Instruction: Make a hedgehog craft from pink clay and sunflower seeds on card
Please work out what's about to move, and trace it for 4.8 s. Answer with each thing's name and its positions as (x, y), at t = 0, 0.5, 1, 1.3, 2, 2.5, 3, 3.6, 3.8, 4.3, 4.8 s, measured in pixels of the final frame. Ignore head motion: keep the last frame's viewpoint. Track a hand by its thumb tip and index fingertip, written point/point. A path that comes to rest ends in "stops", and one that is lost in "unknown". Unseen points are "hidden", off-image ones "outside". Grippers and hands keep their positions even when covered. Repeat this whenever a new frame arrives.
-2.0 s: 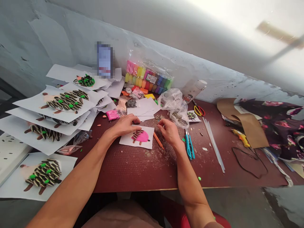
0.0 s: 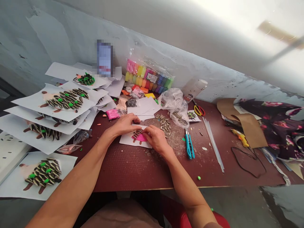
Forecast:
striped sunflower seed: hidden hidden hidden hidden hidden (159, 127) (160, 125) (145, 132) (144, 132) (142, 133) (142, 133)
left hand: (140, 127)/(139, 124) (141, 127)/(139, 124) (141, 127)/(139, 124) (141, 127)/(139, 124) (135, 119)/(137, 120) (134, 121)/(135, 123) (134, 122)/(134, 123) (142, 129)/(139, 125) stops
right hand: (143, 133)/(143, 134) (143, 132)/(142, 134) (144, 132)/(142, 134) (144, 132)/(141, 133) (165, 125)/(162, 125) (162, 128)/(158, 127) (161, 127)/(159, 127) (147, 132)/(145, 134) (146, 133)/(145, 135) (144, 134)/(143, 136) (143, 134)/(143, 136)

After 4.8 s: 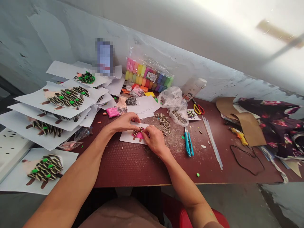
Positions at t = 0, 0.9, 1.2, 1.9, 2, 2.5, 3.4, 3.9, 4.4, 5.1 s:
striped sunflower seed: hidden hidden hidden hidden hidden hidden hidden (159, 129) (154, 124) (140, 130)
left hand: (140, 128)/(139, 124) (140, 128)/(139, 126) (140, 128)/(139, 126) (139, 128)/(139, 126) (140, 128)/(139, 126) (140, 128)/(139, 126) (134, 123)/(135, 124) (133, 120)/(134, 122) (136, 118)/(138, 118) (137, 123)/(139, 123)
right hand: (143, 132)/(143, 134) (143, 133)/(143, 134) (143, 133)/(142, 134) (143, 133)/(142, 135) (142, 133)/(142, 134) (143, 132)/(142, 134) (163, 127)/(160, 127) (161, 129)/(158, 130) (155, 126)/(152, 126) (141, 130)/(139, 132)

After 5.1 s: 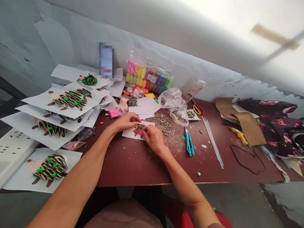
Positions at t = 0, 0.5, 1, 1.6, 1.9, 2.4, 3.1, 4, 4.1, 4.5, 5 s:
striped sunflower seed: hidden hidden hidden hidden hidden hidden hidden (162, 124) (162, 124) (148, 129) (141, 133)
right hand: (142, 131)/(141, 132) (142, 130)/(141, 133) (142, 130)/(141, 133) (142, 130)/(142, 133) (142, 130)/(142, 132) (150, 127)/(149, 128) (163, 125)/(161, 124) (163, 126)/(161, 126) (164, 127)/(162, 127) (150, 129)/(148, 131) (141, 133)/(140, 134)

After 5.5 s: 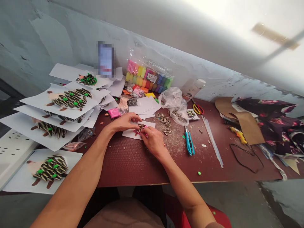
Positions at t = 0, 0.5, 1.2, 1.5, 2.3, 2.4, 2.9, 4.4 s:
left hand: (140, 128)/(141, 123) (139, 128)/(141, 123) (139, 129)/(141, 124) (140, 127)/(141, 124) (140, 127)/(141, 124) (140, 125)/(141, 123) (136, 122)/(140, 122) (138, 132)/(142, 122)
right hand: (140, 133)/(141, 134) (141, 132)/(140, 134) (144, 132)/(141, 133) (144, 132)/(141, 133) (143, 131)/(142, 132) (146, 129)/(145, 130) (167, 128)/(165, 128) (147, 131)/(143, 132)

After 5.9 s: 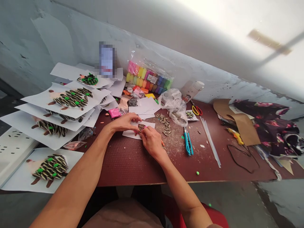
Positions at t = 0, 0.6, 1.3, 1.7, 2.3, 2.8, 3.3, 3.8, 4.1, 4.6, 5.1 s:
left hand: (139, 130)/(141, 123) (139, 130)/(140, 124) (140, 127)/(141, 123) (139, 118)/(141, 118) (133, 116)/(139, 116) (134, 113)/(137, 113) (137, 115)/(141, 114) (136, 115)/(140, 116) (136, 115)/(140, 115) (137, 114)/(140, 109) (132, 109)/(134, 111)
right hand: (141, 133)/(140, 135) (141, 132)/(140, 135) (141, 134)/(140, 134) (152, 129)/(149, 130) (152, 127)/(152, 130) (152, 125)/(151, 127) stops

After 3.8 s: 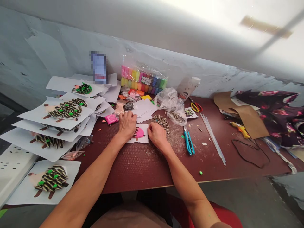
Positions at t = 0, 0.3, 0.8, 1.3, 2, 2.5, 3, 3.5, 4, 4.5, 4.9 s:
striped sunflower seed: hidden hidden hidden hidden hidden hidden hidden hidden hidden (156, 119) (146, 123)
left hand: (133, 119)/(138, 119) (133, 119)/(137, 118) (133, 117)/(137, 112) (128, 114)/(131, 115) (130, 118)/(132, 119) (131, 118)/(132, 121) (130, 124)/(132, 125) (130, 124)/(131, 125) (130, 122)/(132, 124) (130, 122)/(132, 124) (131, 122)/(135, 123)
right hand: (149, 128)/(148, 129) (149, 128)/(148, 129) (149, 128)/(148, 129) (149, 127)/(149, 129) (151, 128)/(150, 129) (160, 123)/(158, 124) (158, 124)/(156, 124) (154, 120)/(153, 120) (157, 120)/(155, 119) (157, 120)/(156, 121) (149, 124)/(146, 125)

